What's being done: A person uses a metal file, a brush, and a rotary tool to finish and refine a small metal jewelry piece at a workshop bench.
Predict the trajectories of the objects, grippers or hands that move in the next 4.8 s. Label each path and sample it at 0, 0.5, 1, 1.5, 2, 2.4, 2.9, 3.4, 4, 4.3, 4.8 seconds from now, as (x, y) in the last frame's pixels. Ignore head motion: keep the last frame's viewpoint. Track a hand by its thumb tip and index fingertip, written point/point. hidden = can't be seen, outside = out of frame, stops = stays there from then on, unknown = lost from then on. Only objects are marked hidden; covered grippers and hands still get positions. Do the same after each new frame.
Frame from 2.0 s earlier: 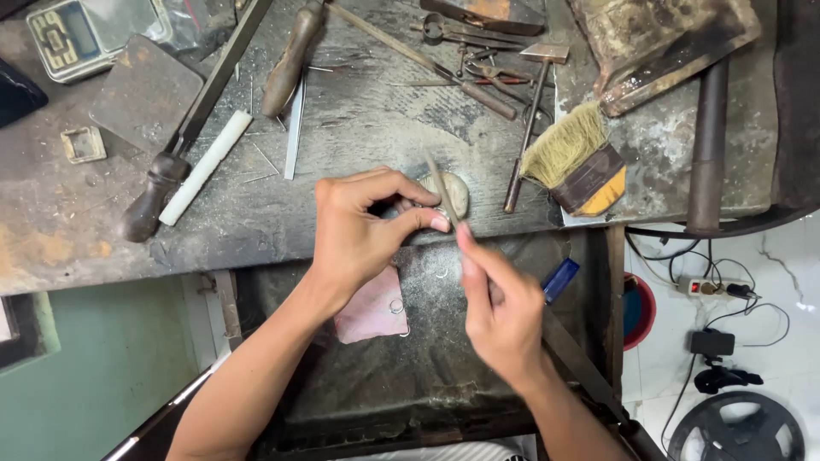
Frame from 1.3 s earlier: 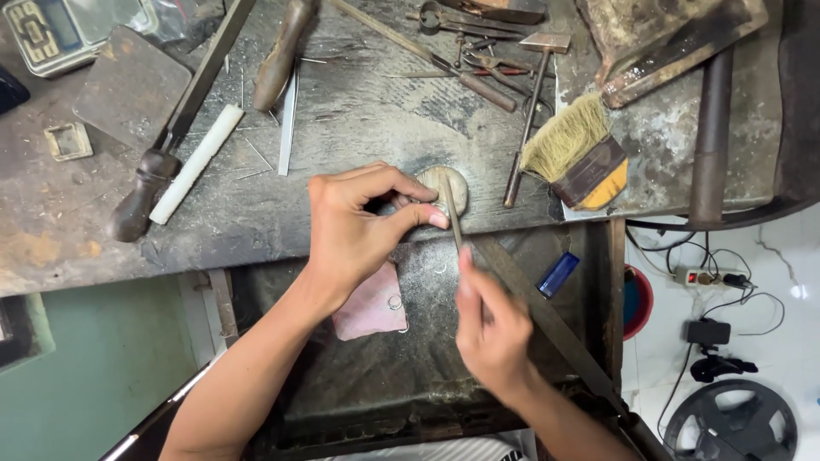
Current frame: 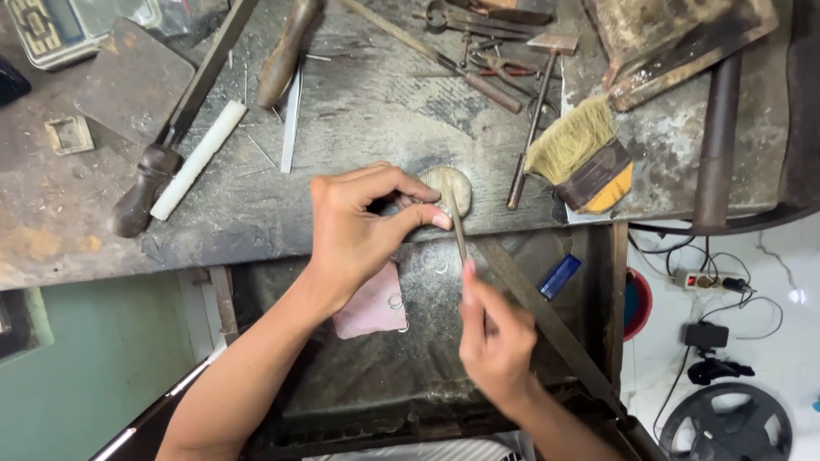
red-handled needle file: (459, 233) (456, 219) (441, 195) (432, 184) (426, 182) (427, 183) (427, 178) (440, 192) (464, 254) (451, 209) (460, 242)
left hand: (456, 213)/(436, 206) (455, 210)/(434, 206) (456, 212)/(432, 206) (455, 209)/(427, 204) (456, 210)/(406, 199) (457, 211)/(404, 201) stops
right hand: (463, 294)/(459, 273) (473, 282)/(467, 255) (468, 267)/(458, 232) (473, 255)/(453, 219) (475, 253)/(451, 213) (474, 255)/(451, 215) (467, 253)/(449, 215) (467, 268)/(458, 226) (476, 319)/(472, 291) (463, 272)/(454, 254) (465, 296)/(457, 278)

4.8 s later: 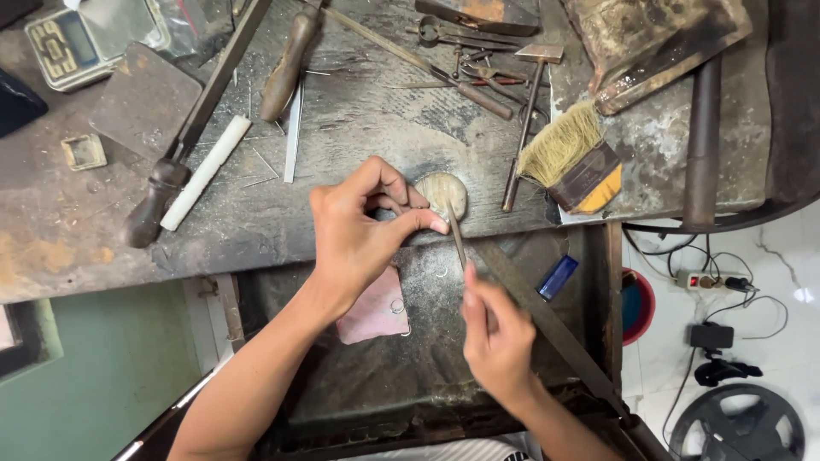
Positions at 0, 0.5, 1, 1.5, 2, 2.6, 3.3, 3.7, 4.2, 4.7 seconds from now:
small silver ring: (441, 214) (442, 215) (442, 216) (442, 213) (439, 216) (437, 240) (404, 304) (411, 316) (388, 288) hidden
red-handled needle file: (459, 243) (468, 253) (470, 254) (468, 249) (460, 235) (415, 148) stops
wide brush with yellow handle: (574, 160) (574, 160) (574, 160) (574, 160) (574, 160) (574, 160) (577, 277) (520, 311) (474, 307) (576, 245)
left hand: (452, 218)/(401, 207) (451, 217)/(401, 209) (452, 216)/(401, 211) (454, 215)/(404, 209) (452, 218)/(400, 215) (435, 231)/(441, 230) (414, 302)/(416, 299) (411, 311)/(407, 283) (379, 291)/(392, 285) (382, 194)/(413, 192)
right hand: (466, 296)/(458, 279) (481, 313)/(474, 287) (487, 313)/(480, 288) (486, 304)/(477, 281) (486, 298)/(472, 265) (499, 181)/(502, 137) (563, 300)/(621, 284) (533, 324)/(573, 295) (479, 314)/(501, 289) (598, 272)/(596, 245)

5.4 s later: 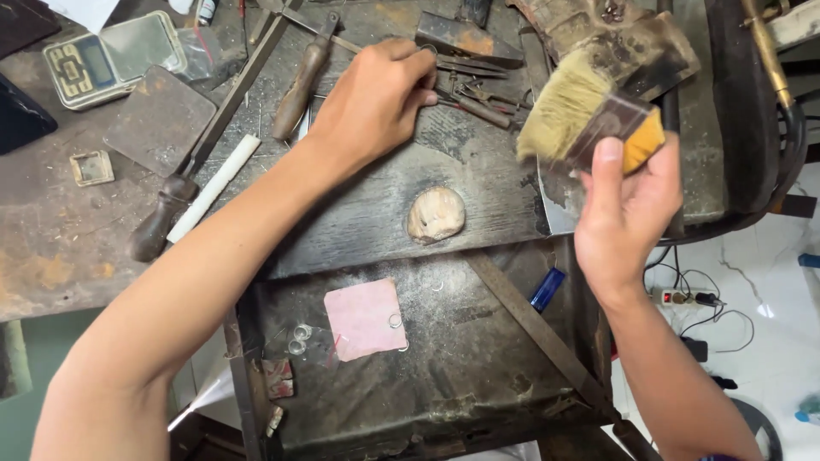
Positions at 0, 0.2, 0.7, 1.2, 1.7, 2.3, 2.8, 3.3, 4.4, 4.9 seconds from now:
red-handled needle file: (460, 111) (467, 101) (433, 83) stops
wide brush with yellow handle: (589, 118) (537, 130) (509, 187) (476, 280) (532, 229) (433, 276) hidden hidden (362, 272) (498, 251)
left hand: (427, 91)/(415, 92) (442, 84)/(424, 79) (312, 160)/(337, 136) (363, 353)/(368, 345) (345, 327)/(345, 315) (341, 328)/(343, 324) (340, 331)/(328, 337) (325, 324)/(323, 317) (343, 329)/(328, 329) (348, 331)/(343, 342)
right hand: (612, 144)/(615, 141) (556, 153)/(568, 135) (568, 182)/(507, 195) (534, 291)/(478, 280) (574, 246)/(534, 228) (486, 295)/(447, 276) (400, 156)/(384, 103) (384, 256)/(345, 219) (392, 296)/(367, 273) (516, 270)/(474, 245)

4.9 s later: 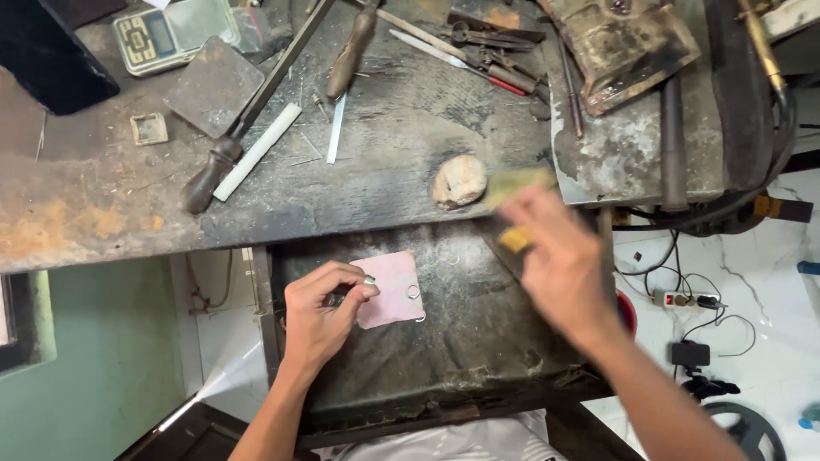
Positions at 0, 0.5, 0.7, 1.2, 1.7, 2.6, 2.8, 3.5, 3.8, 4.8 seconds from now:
small silver ring: (369, 280) (368, 278) (367, 280) (366, 276) (364, 277) (352, 275) (354, 275) (354, 282) (345, 274) (454, 267)
wide brush with yellow handle: (515, 209) (450, 143) (452, 204) (460, 221) (482, 226) (388, 147) (389, 206) (387, 238) (417, 266) (494, 258)
left hand: (375, 281)/(369, 293) (373, 284)/(376, 271) (377, 289)/(373, 272) (375, 285)/(372, 270) (373, 286)/(372, 268) (361, 280)/(360, 263) (364, 283)/(361, 268) (368, 288)/(358, 283) (352, 276)/(354, 284) (459, 279)/(438, 279)
right hand: (530, 230)/(493, 203) (487, 158)/(441, 136) (498, 205)/(451, 209) (499, 241)/(449, 241) (507, 254)/(468, 235) (409, 168)/(378, 118) (422, 219)/(380, 181) (434, 244)/(399, 228) (451, 285)/(425, 275) (496, 263)/(508, 254)

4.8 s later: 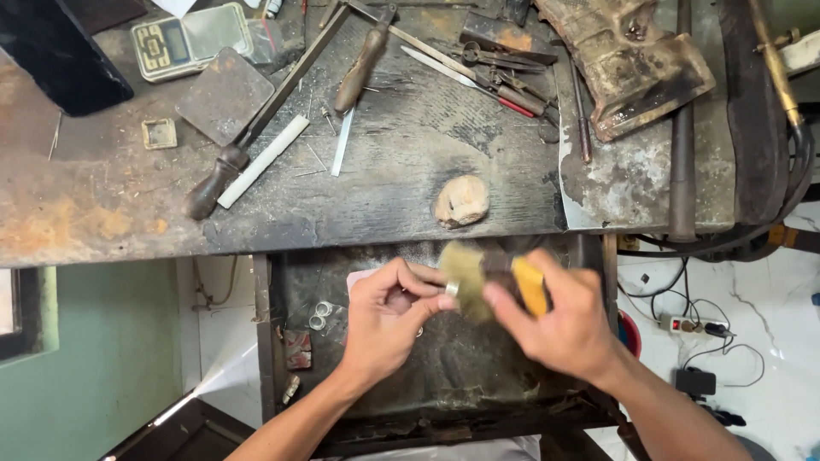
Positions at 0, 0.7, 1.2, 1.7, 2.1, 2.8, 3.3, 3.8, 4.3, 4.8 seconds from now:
small silver ring: (451, 289) (474, 163) (472, 170) (470, 170) (475, 174) stops
wide brush with yellow handle: (493, 282) (525, 177) (513, 159) stops
short wooden-handled graver: hidden hidden hidden hidden (528, 226) (531, 208) (526, 204) (527, 203) (518, 199) (513, 188)
left hand: (455, 303)/(434, 301) (469, 167)/(479, 148) (460, 169)/(473, 149) (461, 168)/(469, 168) (469, 171)/(477, 170) (473, 175)/(474, 177) (472, 173)/(468, 178) (472, 174)/(466, 179) (470, 175)/(461, 178) (466, 178)/(456, 177)
right hand: (494, 288)/(507, 279) (550, 181)/(573, 132) outside outside (503, 211)/(495, 185) (502, 196)/(493, 171) (499, 187)/(485, 173) (497, 187)/(485, 173) (495, 187)/(495, 186) (498, 191)/(515, 198)

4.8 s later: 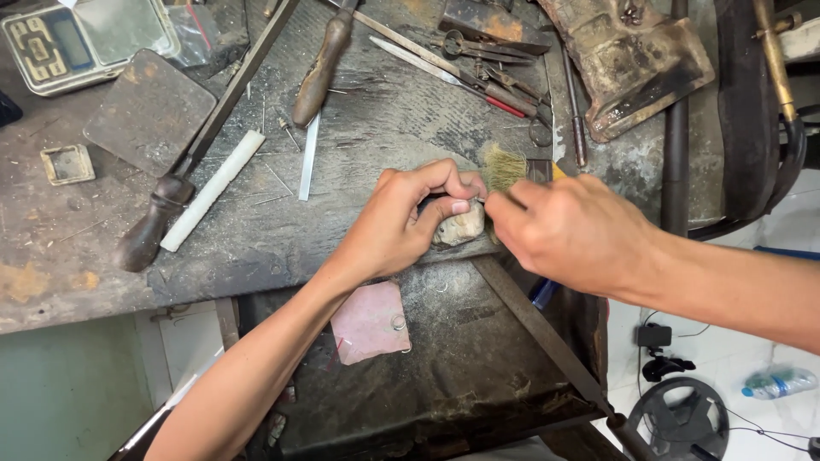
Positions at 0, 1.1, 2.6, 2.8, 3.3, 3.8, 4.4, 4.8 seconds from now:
small silver ring: (474, 201) (476, 205) (467, 199) (464, 199) (425, 183) stops
short wooden-handled graver: (509, 201) hidden (542, 175) (470, 111) (377, 126) stops
left hand: (462, 202)/(452, 205) (466, 204)/(458, 209) (461, 203)/(472, 192) (458, 204)/(466, 192) (392, 194)/(405, 157) outside outside outside
right hand: (497, 213)/(516, 220) (497, 210)/(507, 223) (508, 169)/(496, 132) (456, 120)/(434, 71) (485, 151)/(482, 118) (599, 231)/(606, 209) (587, 231)/(592, 211) (580, 225)/(585, 205)

